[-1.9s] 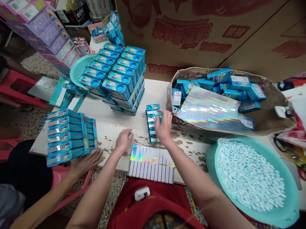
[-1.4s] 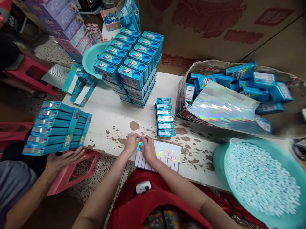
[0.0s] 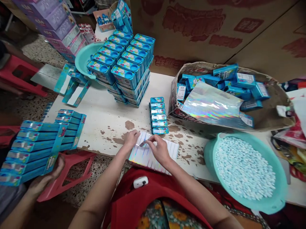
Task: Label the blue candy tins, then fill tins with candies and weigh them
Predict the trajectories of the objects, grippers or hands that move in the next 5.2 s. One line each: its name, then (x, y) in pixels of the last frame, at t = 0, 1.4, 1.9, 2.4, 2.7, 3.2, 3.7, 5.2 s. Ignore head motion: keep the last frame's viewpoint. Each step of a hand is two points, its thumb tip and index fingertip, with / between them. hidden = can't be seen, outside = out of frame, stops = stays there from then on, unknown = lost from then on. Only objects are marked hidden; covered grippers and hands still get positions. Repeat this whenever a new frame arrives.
tray of blue candy tins: (159, 116) (157, 118) (149, 128) (98, 126) (96, 128) stops
holographic sticker sheet: (154, 153) (157, 149) (157, 149) (157, 149) (152, 156) outside outside (159, 168)
left hand: (140, 134)/(140, 136) (152, 102)/(150, 101) (144, 123)/(150, 124) (90, 133)/(96, 136) (138, 150)/(134, 150) (139, 164)/(139, 151) (166, 172)/(160, 160) (164, 151)/(165, 149)
right hand: (148, 140)/(149, 142) (162, 98)/(166, 95) (158, 125)/(156, 120) (116, 142)/(120, 130) (164, 158)/(170, 156) (186, 215)/(181, 197) outside (171, 154)/(172, 148)

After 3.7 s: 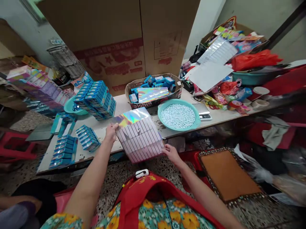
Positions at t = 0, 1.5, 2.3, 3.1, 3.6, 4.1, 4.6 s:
holographic sticker sheet: (139, 134) (120, 130) (119, 133) stops
left hand: (120, 124)/(118, 122) (129, 127)/(131, 127) (127, 126)/(127, 128) (119, 127)/(121, 128) (119, 126)/(120, 127) (113, 127)/(112, 131) (110, 128)/(107, 132)
right hand: (161, 152)/(162, 152) (133, 126)/(134, 125) (130, 127)/(130, 126) (123, 126)/(123, 122) (122, 126)/(123, 127) stops

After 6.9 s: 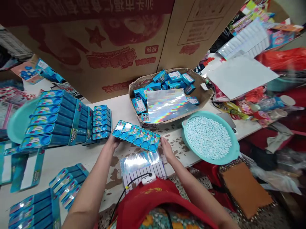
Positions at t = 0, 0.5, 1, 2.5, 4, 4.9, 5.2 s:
holographic sticker sheet: (142, 167) (142, 167) (145, 174) (157, 191) (150, 178) (152, 197) (152, 197)
tray of blue candy tins: (136, 136) (138, 141) (142, 140) stops
left hand: (121, 127)/(125, 128) (127, 113)/(133, 120) (132, 160)/(130, 159) (162, 183)/(161, 178) (160, 164)/(160, 167) (150, 186)/(149, 180) (142, 188)/(141, 179)
right hand: (161, 138)/(158, 138) (156, 148)/(149, 151) unknown

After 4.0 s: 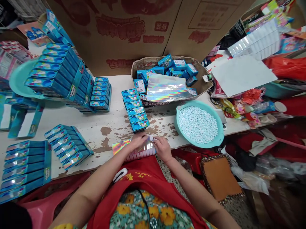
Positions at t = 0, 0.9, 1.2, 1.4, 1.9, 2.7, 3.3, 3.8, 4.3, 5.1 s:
holographic sticker label: hidden (134, 139) (132, 139) (134, 139) (134, 142) (132, 142) (132, 131) (135, 125) (137, 124) (137, 124)
left hand: (147, 136)/(147, 140) (134, 138)/(134, 136) (127, 136)/(128, 134) (134, 143)/(133, 135) (130, 142)/(131, 142) (114, 140)/(114, 134) (131, 132)/(131, 136) (133, 126)/(130, 132) (131, 136)/(129, 139) (144, 137)/(145, 140)
right hand: (153, 143)/(153, 143) (140, 133)/(143, 135) (145, 132)/(147, 133) (146, 131)/(148, 132) (148, 136)/(149, 138) (144, 136)/(147, 138) (141, 125)/(143, 127) (141, 122)/(147, 121) (154, 130)/(157, 127) (151, 148)/(148, 146)

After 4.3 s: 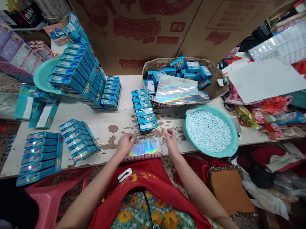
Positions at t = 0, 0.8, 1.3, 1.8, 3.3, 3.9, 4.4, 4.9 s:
holographic sticker sheet: (142, 149) (139, 149) (142, 149) (140, 148) (142, 149) (141, 148) (150, 150) (158, 151)
left hand: (138, 136)/(136, 138) (151, 138)/(151, 141) (153, 142)/(152, 141) (137, 119)/(137, 117) (151, 142)/(153, 138) (137, 112)/(136, 111) unknown
right hand: (162, 131)/(165, 128) (158, 149)/(154, 147) (160, 137)/(162, 141) (149, 115)/(153, 113) (159, 141)/(161, 142) (146, 109)/(149, 109) unknown

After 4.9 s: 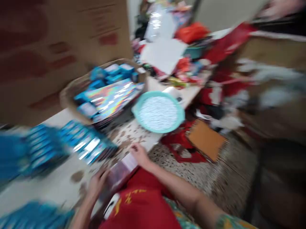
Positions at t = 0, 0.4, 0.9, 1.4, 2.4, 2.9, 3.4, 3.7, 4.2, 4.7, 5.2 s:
holographic sticker sheet: (120, 173) (109, 185) (110, 187) (107, 186) (103, 191) (97, 192) (97, 192) (99, 191) (91, 198) (91, 201) (77, 209)
left hand: (121, 154)/(122, 154) (107, 177)/(107, 171) (113, 176)/(113, 170) (109, 172)/(112, 173) (98, 180)/(102, 173) (51, 164)/(52, 160) (73, 155)/(74, 154) (104, 175)/(104, 174) (104, 176)/(108, 172) (105, 174)/(109, 174) (93, 180)/(100, 174)
right hand: (129, 148)/(128, 150) (111, 171)/(108, 168) (116, 171)/(114, 168) (114, 167)/(113, 168) (105, 182)/(107, 183) (66, 148)/(69, 148) unknown

